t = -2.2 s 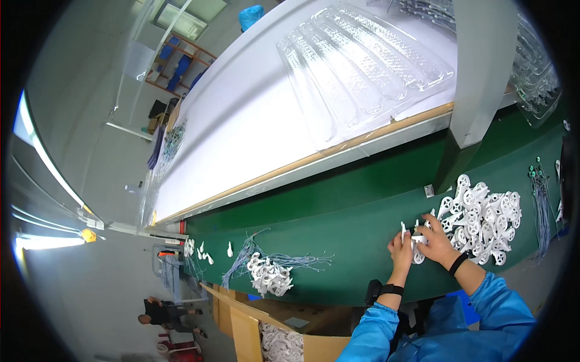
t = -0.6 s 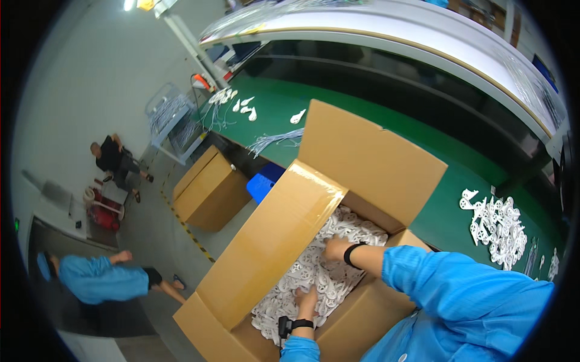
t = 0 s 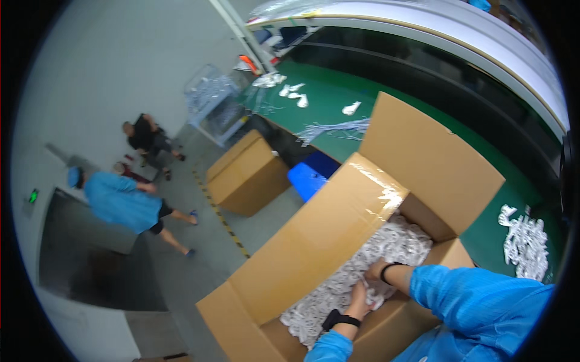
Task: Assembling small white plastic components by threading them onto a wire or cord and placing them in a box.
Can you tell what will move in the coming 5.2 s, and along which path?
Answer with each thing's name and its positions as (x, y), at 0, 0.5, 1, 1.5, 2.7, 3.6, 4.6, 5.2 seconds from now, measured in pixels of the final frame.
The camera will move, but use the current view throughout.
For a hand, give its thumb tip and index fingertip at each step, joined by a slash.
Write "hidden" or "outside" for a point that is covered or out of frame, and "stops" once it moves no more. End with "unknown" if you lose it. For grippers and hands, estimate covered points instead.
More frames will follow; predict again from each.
handful of white plastic wheel parts: (373, 290) (352, 282) (356, 288) (518, 244) (509, 234) hidden hidden hidden
left hand: (360, 280)/(367, 282) (346, 276)/(354, 272) (341, 295)/(347, 280) (494, 260)/(492, 238) (479, 268)/(479, 268) (467, 287)/(464, 288) (462, 295)/(459, 294) (458, 295)/(455, 293)
right hand: (366, 278)/(369, 276) (344, 278)/(351, 277) (345, 296)/(344, 284) (499, 277)/(508, 257) (504, 278)/(505, 273) unknown

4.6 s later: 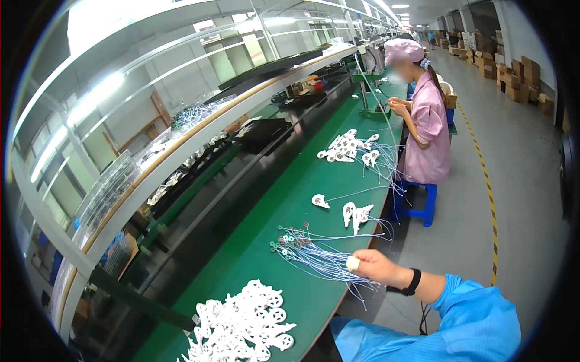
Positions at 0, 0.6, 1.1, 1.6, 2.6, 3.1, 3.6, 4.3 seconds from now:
thin blue wire with ring end: hidden hidden (315, 237) (318, 170) (277, 268) (295, 332) (298, 327) (276, 353)
white plastic wheel part with pointed tail: hidden hidden hidden (247, 324) (277, 352) (262, 356) (264, 353) outside
left hand: outside outside outside (258, 327)/(245, 322) (266, 350)/(272, 338) (251, 361)/(256, 349) (253, 358)/(257, 344) outside
right hand: (350, 263)/(348, 268) (356, 205)/(358, 199) (315, 231)/(315, 230) (322, 180)/(322, 177) (316, 249)/(307, 244) (327, 307)/(318, 302) (330, 302)/(322, 298) (283, 335)/(273, 328)

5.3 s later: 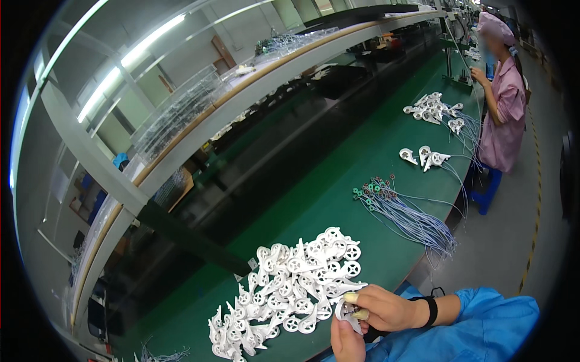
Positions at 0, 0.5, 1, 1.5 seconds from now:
white plastic wheel part with pointed tail: (346, 312) (345, 300) hidden hidden
left hand: (338, 321)/(353, 312) (346, 314)/(348, 300) (340, 312)/(342, 307) (344, 319)/(340, 315)
right hand: (358, 316)/(347, 302) (354, 306)/(347, 298) (349, 309)/(345, 306) (342, 315)/(339, 312)

